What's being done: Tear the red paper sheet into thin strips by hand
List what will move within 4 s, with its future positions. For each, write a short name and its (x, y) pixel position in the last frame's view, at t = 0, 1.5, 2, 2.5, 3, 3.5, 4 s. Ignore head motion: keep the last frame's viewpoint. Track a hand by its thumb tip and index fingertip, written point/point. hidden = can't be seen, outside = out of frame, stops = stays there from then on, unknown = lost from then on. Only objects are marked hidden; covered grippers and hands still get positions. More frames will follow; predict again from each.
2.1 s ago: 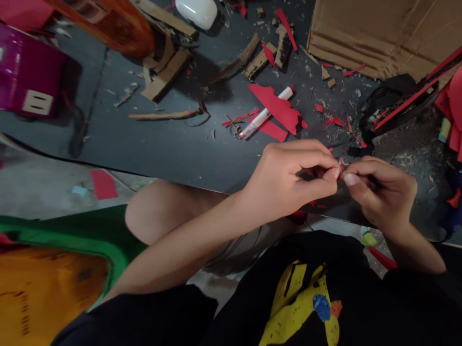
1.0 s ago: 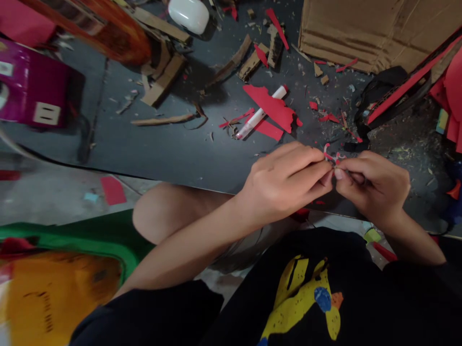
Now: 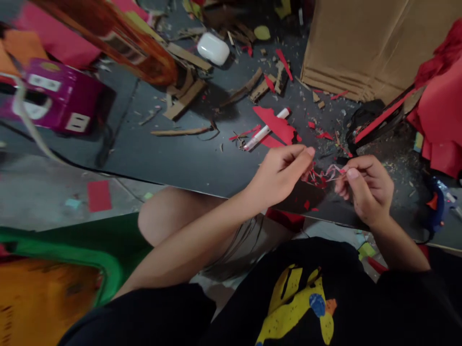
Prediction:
small torn red paper piece: (328, 173) (349, 162) (340, 158) (338, 157) (340, 163) (338, 165) (331, 157)
left hand: (312, 154)/(305, 176) (348, 189)/(336, 177) (338, 168)/(325, 171) (342, 175)/(332, 180) (350, 182)/(329, 191) (339, 179)/(330, 187) (320, 160)/(317, 153)
right hand: (347, 172)/(339, 174) (348, 167)/(341, 169) (338, 173)/(337, 170) (338, 169)/(338, 175) (337, 176)/(339, 184) (337, 176)/(335, 182) (335, 168)/(334, 174)

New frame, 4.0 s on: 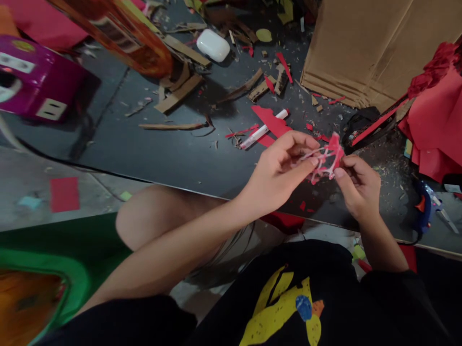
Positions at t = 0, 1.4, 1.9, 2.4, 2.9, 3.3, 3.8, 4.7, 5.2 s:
small torn red paper piece: (329, 159) (337, 176) (338, 182) (341, 185) (342, 180) (335, 177) (330, 168) (331, 176) (331, 182)
left hand: (319, 162)/(316, 154) (326, 179)/(325, 187) (331, 180)/(327, 190) (333, 177)/(329, 187) (337, 192)/(341, 184) (330, 182)/(330, 179) (325, 184)/(334, 185) (328, 176)/(329, 185) (332, 177)/(327, 190)
right hand: (333, 170)/(331, 175) (334, 183)/(330, 188) (342, 190)/(334, 195) (345, 193)/(335, 196) (332, 194)/(330, 195) (323, 189)/(327, 187) (330, 180)/(325, 188) (329, 183)/(327, 194) (332, 188)/(330, 202)

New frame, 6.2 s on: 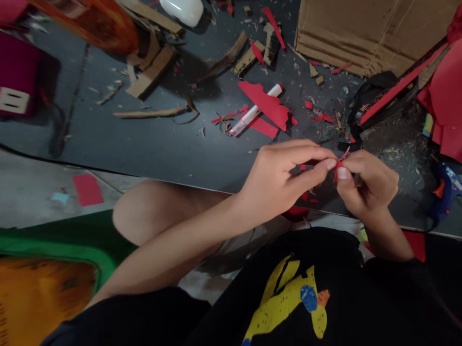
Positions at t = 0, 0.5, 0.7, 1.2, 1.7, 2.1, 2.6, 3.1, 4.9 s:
small torn red paper piece: (340, 163) (334, 153) (333, 149) (335, 154) (336, 152) (335, 154) (333, 155) (335, 156) (333, 150)
left hand: (331, 162)/(339, 167) (327, 144)/(328, 151) (326, 139)/(326, 150) (331, 148)/(332, 159) (333, 158)/(336, 157) (334, 162)/(343, 165) (330, 158)/(335, 158) (330, 158)/(335, 157) (323, 145)/(326, 154)
right hand: (334, 170)/(332, 181) (337, 170)/(331, 175) (348, 162)/(344, 161) (338, 166)/(341, 161) (332, 161)/(336, 160) (332, 162)/(333, 162) (337, 160)/(328, 161) (339, 159)/(332, 164) (364, 159)/(360, 155)

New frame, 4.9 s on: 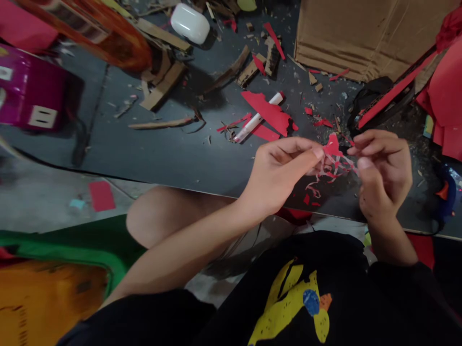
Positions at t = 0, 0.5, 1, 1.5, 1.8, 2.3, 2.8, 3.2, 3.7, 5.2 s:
small torn red paper piece: (331, 154) (333, 152) (338, 160) (335, 157) (338, 153) (341, 150) (343, 156) (340, 154) (334, 156) (336, 158)
left hand: (322, 149)/(325, 158) (322, 154)/(326, 141) (324, 168)/(341, 170) (323, 168)/(331, 175) (332, 165)/(339, 169) (329, 158)/(336, 160) (326, 165)/(338, 163) (331, 166)/(332, 164) (326, 172)/(327, 165) (326, 159)/(325, 168)
right hand: (362, 162)/(358, 158) (336, 167)/(347, 154) (336, 171)/(349, 157) (334, 172)/(348, 158) (331, 174)/(346, 165) (331, 173)/(334, 176) (342, 165)/(357, 161) (333, 170)/(357, 168) (328, 171)/(348, 169) (331, 175)/(355, 167)

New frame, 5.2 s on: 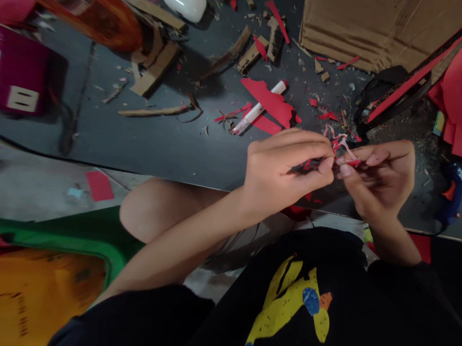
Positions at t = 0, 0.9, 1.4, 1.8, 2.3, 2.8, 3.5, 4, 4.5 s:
small torn red paper piece: (344, 154) (349, 155) (347, 171) (343, 175) (347, 172) (347, 169) (350, 170) (351, 157) (347, 150)
left hand: (333, 155)/(331, 165) (336, 160)/(341, 160) (333, 175)/(330, 178) (330, 179)/(328, 184) (336, 180)/(331, 184) (328, 178)/(335, 179) (334, 173)/(335, 181) (337, 156)/(333, 163) (338, 151)/(333, 125)
right hand: (337, 172)/(365, 165) (349, 169)/(375, 166) (343, 181)/(355, 172) (337, 184)/(347, 175) (343, 177)/(358, 172) (349, 174)/(361, 162) (353, 174)/(366, 163) (355, 171)/(377, 164) (347, 172)/(372, 165)

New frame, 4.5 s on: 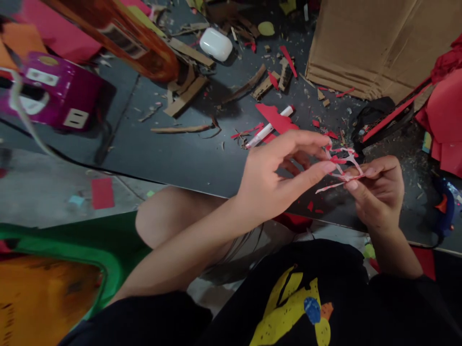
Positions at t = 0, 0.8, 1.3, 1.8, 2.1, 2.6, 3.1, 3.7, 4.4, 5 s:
left hand: (337, 166)/(332, 146) (331, 170)/(333, 166) (332, 171)/(334, 168) (333, 174)/(331, 169) (329, 173)/(332, 172) (329, 173)/(334, 169) (331, 172)/(332, 170) (332, 166)/(336, 172) (320, 153)/(325, 155) (327, 165)/(329, 161)
right hand: (345, 184)/(365, 178) (332, 181)/(332, 172) (331, 182)/(335, 170) (336, 182)/(330, 174) (336, 180)/(330, 180) (334, 179)/(324, 176) (333, 181)/(325, 172) (342, 179)/(337, 172) (354, 173)/(343, 173) (357, 171)/(348, 170)

